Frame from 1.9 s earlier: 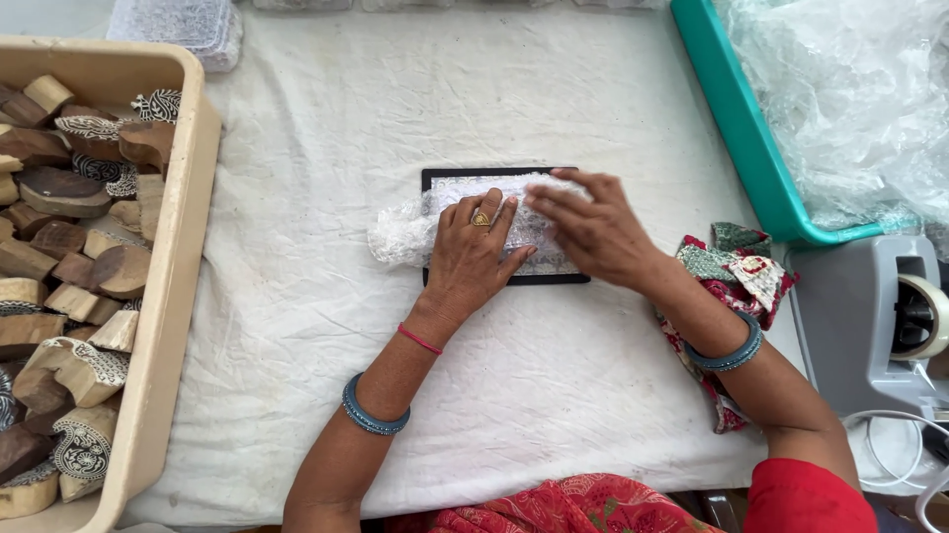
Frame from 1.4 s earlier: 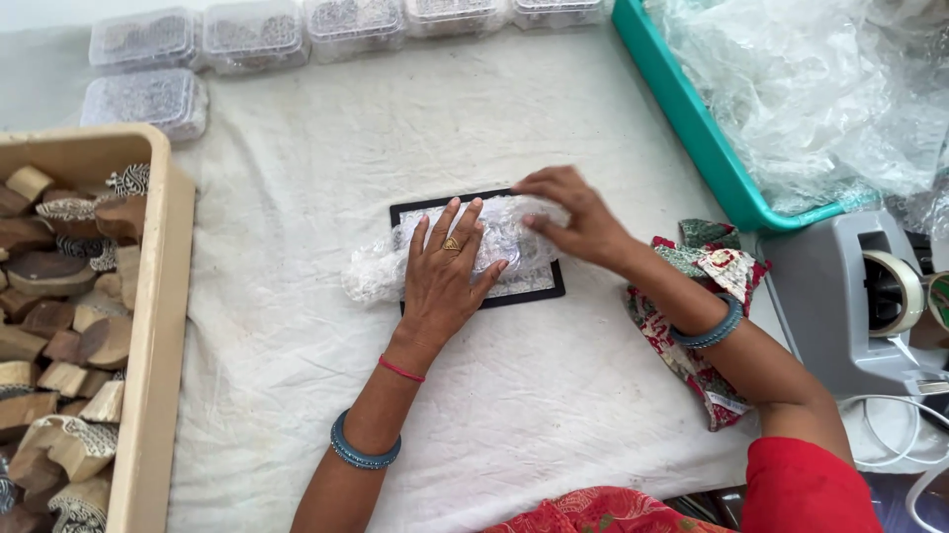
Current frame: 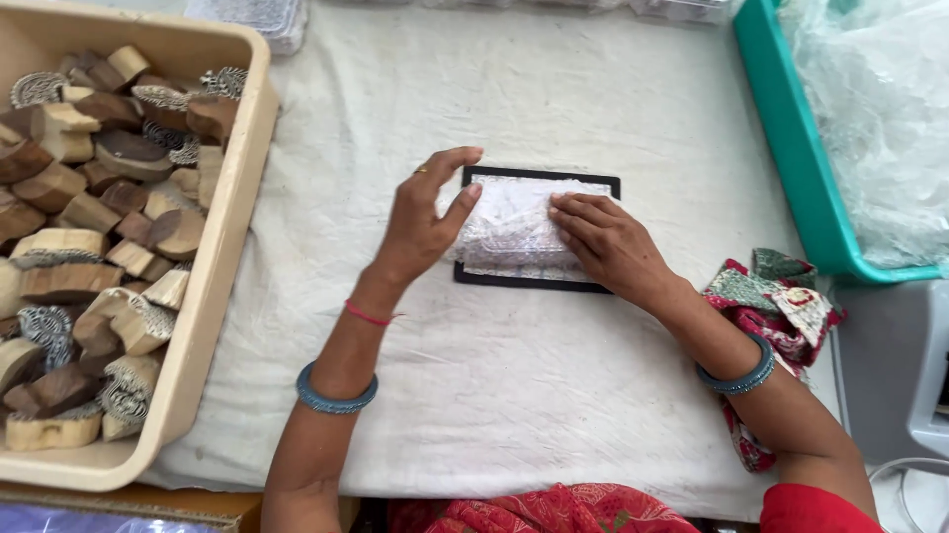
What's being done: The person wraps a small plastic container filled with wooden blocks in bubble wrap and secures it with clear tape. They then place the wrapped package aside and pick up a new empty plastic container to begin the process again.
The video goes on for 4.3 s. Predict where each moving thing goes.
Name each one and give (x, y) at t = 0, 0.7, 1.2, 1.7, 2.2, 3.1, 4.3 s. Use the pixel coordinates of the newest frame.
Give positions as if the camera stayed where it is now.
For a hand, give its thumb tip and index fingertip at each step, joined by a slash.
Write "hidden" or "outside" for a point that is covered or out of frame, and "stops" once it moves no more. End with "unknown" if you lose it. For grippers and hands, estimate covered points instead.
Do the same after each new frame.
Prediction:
left hand: (481, 187)/(479, 153) (476, 209)/(463, 211) (493, 225)/(482, 224) (460, 188)/(466, 183) (527, 264)/(524, 236) (526, 221)/(516, 209) (524, 221)/(518, 212)
right hand: (558, 238)/(549, 214) (557, 234)/(548, 211) (558, 236)/(549, 212) (558, 236)/(549, 213) (560, 238)/(551, 213) (562, 238)/(553, 214) (564, 232)/(532, 191)

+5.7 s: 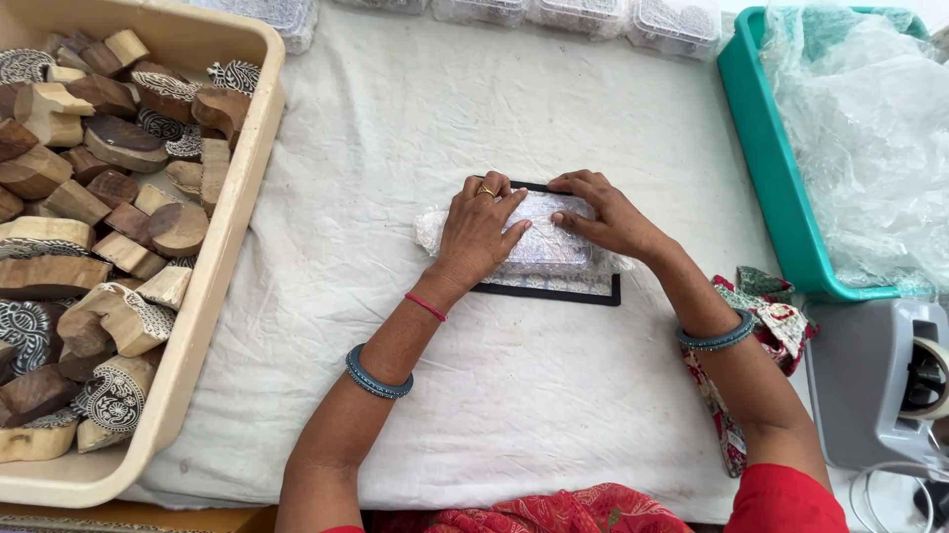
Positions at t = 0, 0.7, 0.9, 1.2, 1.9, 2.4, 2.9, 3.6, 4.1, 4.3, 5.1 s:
left hand: (530, 227)/(523, 192) (530, 225)/(523, 191) (530, 227)/(523, 192) (530, 227)/(523, 193) (531, 222)/(509, 181) (532, 222)/(510, 190) (532, 221)/(508, 181) (532, 221)/(494, 173) (528, 217)/(500, 186) (527, 216)/(510, 191) (518, 229)/(509, 209)
right hand: (551, 218)/(552, 187) (553, 218)/(558, 199) (553, 219)/(557, 199) (553, 215)/(554, 192) (558, 221)/(529, 192) (552, 223)/(533, 182) (559, 223)/(539, 193) (546, 225)/(507, 189) (552, 221)/(527, 191) (556, 219)/(546, 195) (825, 364)/(833, 349)

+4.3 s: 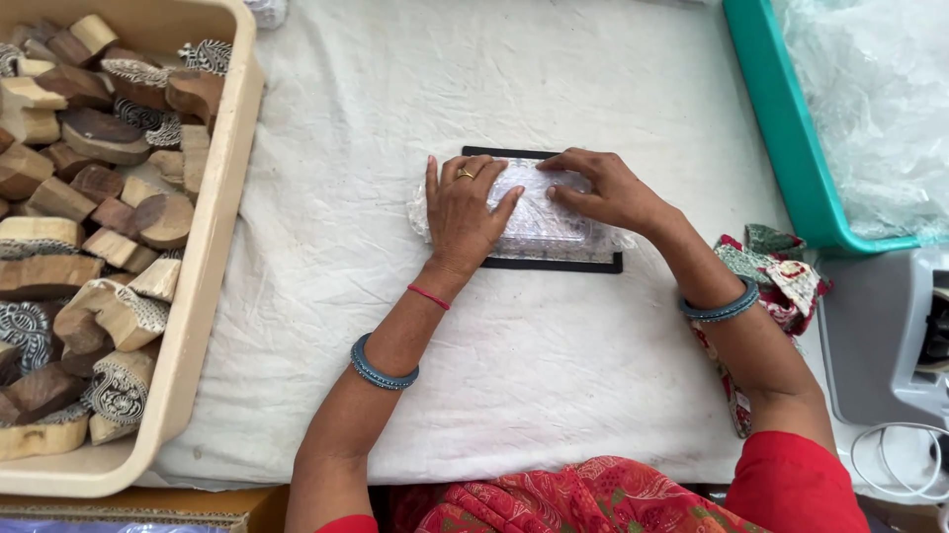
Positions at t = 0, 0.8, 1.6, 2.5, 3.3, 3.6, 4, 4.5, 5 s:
plastic container in bubble wrap: (526, 207) (530, 219) (542, 222) (542, 222) (543, 215) (538, 205) (518, 207) stops
strip of clear tape: hidden hidden outside outside outside (693, 275) (535, 195) (526, 188) (527, 181)
left hand: (523, 193)/(505, 167) (515, 207)/(505, 186) (523, 205)/(512, 186) (518, 206)/(507, 186) (516, 201)/(507, 178) (521, 187)/(506, 163) (513, 184)/(497, 162) stops
right hand: (553, 194)/(542, 169) (831, 334)/(840, 318) outside outside outside (699, 267)/(705, 264) (535, 197)/(547, 195) (533, 192)/(543, 185) (528, 197)/(538, 164)

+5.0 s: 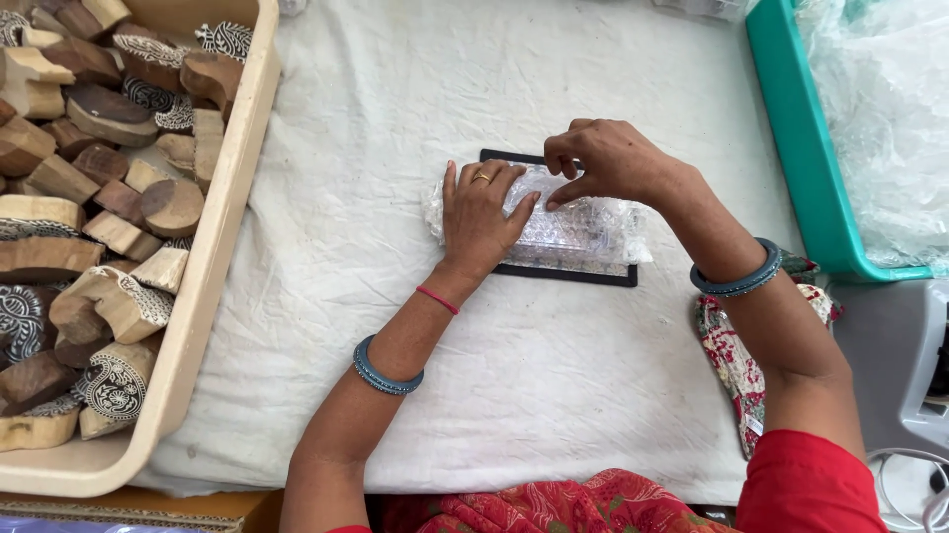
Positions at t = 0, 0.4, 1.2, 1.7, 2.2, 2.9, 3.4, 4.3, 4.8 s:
left hand: (538, 198)/(523, 173) (531, 186)/(520, 168) (438, 197)/(443, 167) (450, 194)/(437, 192) (468, 192)/(461, 189) (472, 174)/(468, 180) (523, 171)/(494, 135) (540, 246)/(518, 180) (540, 251)/(524, 180)
right hand: (553, 209)/(564, 176) (591, 169)/(598, 140) (498, 200)/(503, 153) (494, 201)/(492, 164) (503, 203)/(505, 155) (491, 193)/(498, 174) (506, 188)/(499, 155) (573, 233)/(546, 203) (551, 203)/(552, 193)

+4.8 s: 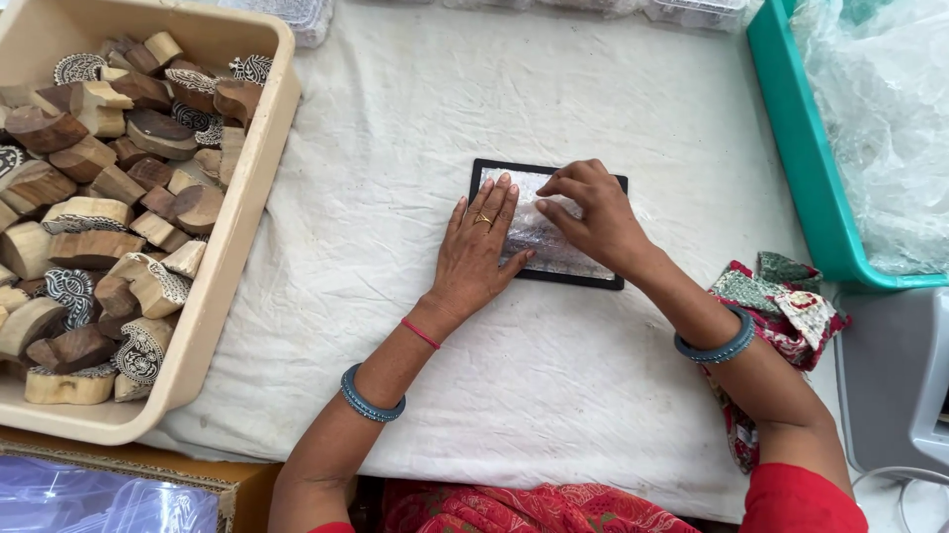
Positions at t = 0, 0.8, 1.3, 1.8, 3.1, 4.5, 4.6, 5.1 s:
left hand: (533, 254)/(515, 186) (532, 243)/(528, 197) (494, 186)/(493, 160) (530, 213)/(539, 181) (537, 217)/(533, 198) (539, 233)/(604, 199) (534, 240)/(600, 204) (534, 246)/(598, 205)
right hand: (540, 206)/(542, 197) (540, 235)/(535, 184) (532, 259)/(529, 204) (543, 245)/(538, 200) (607, 206)/(626, 182) (618, 217)/(615, 210) (615, 225)/(617, 207) (620, 233)/(641, 180)

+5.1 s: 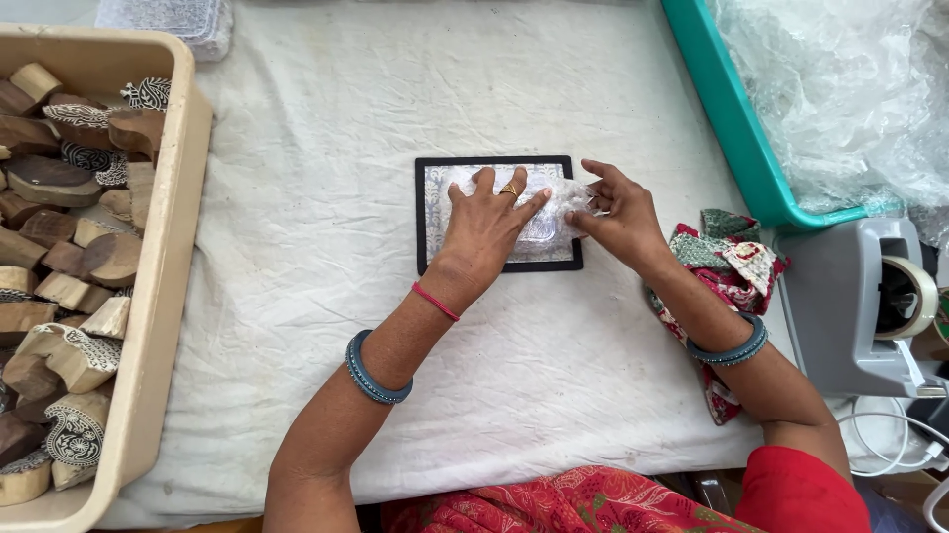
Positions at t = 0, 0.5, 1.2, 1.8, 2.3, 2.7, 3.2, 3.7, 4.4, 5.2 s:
left hand: (488, 241)/(546, 192) (490, 238)/(545, 191) (494, 235)/(557, 188) (497, 243)/(550, 185) (489, 237)/(538, 193) (486, 235)/(532, 192) (495, 227)/(538, 204) (500, 231)/(529, 213) (548, 271)/(548, 206) (553, 274)/(542, 219)
right hand: (571, 217)/(583, 161) (583, 207)/(577, 175) (563, 191)/(572, 198) (556, 181)/(561, 187) (556, 200)/(545, 183) (552, 224)/(545, 186) (539, 218)/(539, 195) (550, 218)/(539, 189) (538, 203)/(521, 172) (534, 181)/(525, 168)

